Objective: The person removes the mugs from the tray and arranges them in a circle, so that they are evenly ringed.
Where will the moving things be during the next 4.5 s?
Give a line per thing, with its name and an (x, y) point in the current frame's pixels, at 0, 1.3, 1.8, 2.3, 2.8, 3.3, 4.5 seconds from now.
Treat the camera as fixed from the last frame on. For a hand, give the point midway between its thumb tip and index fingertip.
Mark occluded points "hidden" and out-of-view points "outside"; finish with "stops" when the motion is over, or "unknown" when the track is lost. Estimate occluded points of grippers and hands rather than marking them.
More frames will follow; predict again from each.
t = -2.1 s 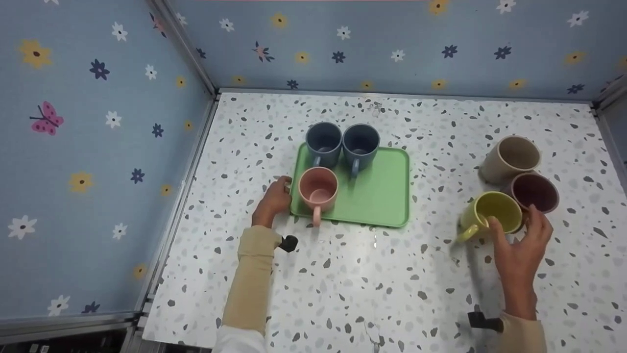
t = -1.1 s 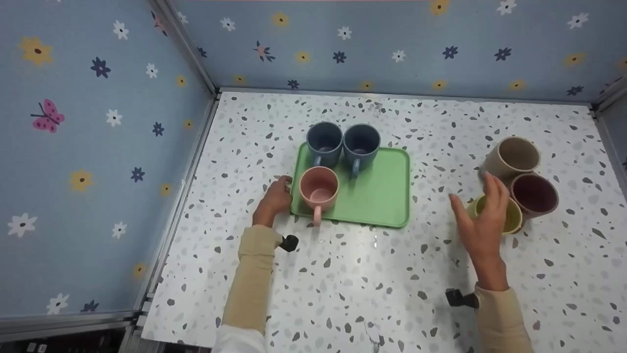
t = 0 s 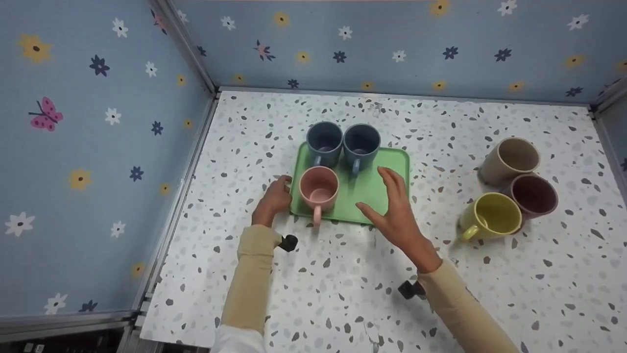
pink mug: (319, 189) (319, 188) (318, 189) (328, 189) (348, 184) (382, 182) (436, 184)
right hand: (362, 182) (316, 180) (312, 179) (321, 179) (342, 173) (373, 170) (430, 169)

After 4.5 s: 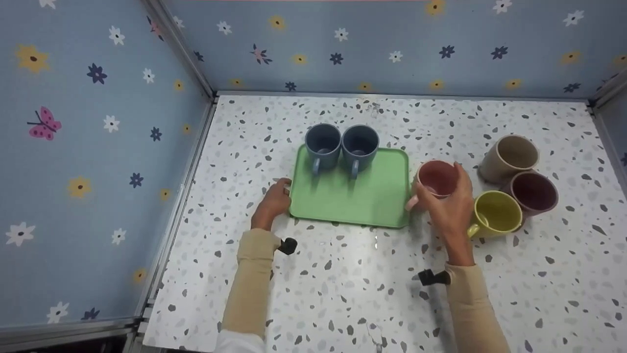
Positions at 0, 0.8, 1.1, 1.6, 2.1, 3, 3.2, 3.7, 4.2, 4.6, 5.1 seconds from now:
pink mug: (436, 183) (437, 187) (445, 187) (454, 189) stops
right hand: (429, 169) (432, 174) (439, 174) (449, 175) (449, 176) (410, 151) (397, 144) (365, 139) (353, 136) (349, 135) (355, 135)

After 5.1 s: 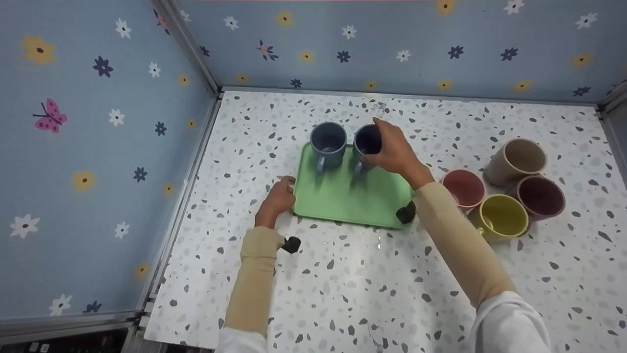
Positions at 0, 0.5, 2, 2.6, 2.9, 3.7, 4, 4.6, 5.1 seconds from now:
blue mug: (369, 145) (378, 143) (435, 147) (444, 155) (450, 156) stops
right hand: (361, 135) (370, 131) (432, 128) (441, 137) (446, 138) (449, 137) (448, 132) (419, 119) (377, 117)

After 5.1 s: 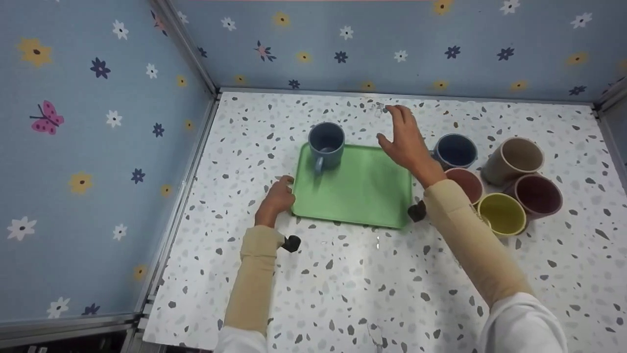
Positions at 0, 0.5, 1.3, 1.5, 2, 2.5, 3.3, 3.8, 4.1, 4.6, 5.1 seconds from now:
blue mug: (326, 143) (326, 143) (326, 143) (326, 144) (328, 143) (356, 120) (441, 109) (469, 117) (476, 124) (479, 133) (479, 134)
right hand: (375, 117) (342, 129) (319, 131) (316, 133) (317, 131) (349, 106) (436, 90) (467, 98) (474, 104) (479, 112) (477, 117)

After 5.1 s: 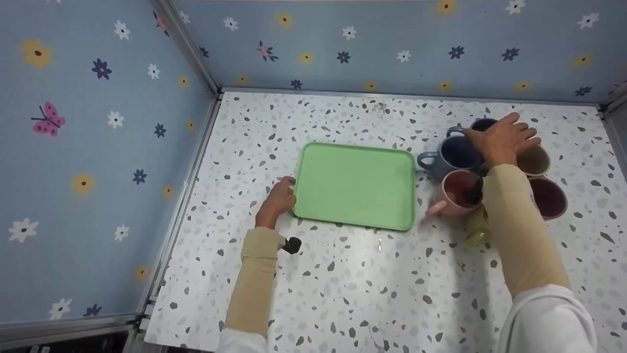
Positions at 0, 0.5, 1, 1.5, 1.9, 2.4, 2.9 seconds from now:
right hand: (481, 119) (483, 119) (481, 120) (484, 123) (485, 122) (499, 119) (505, 114)

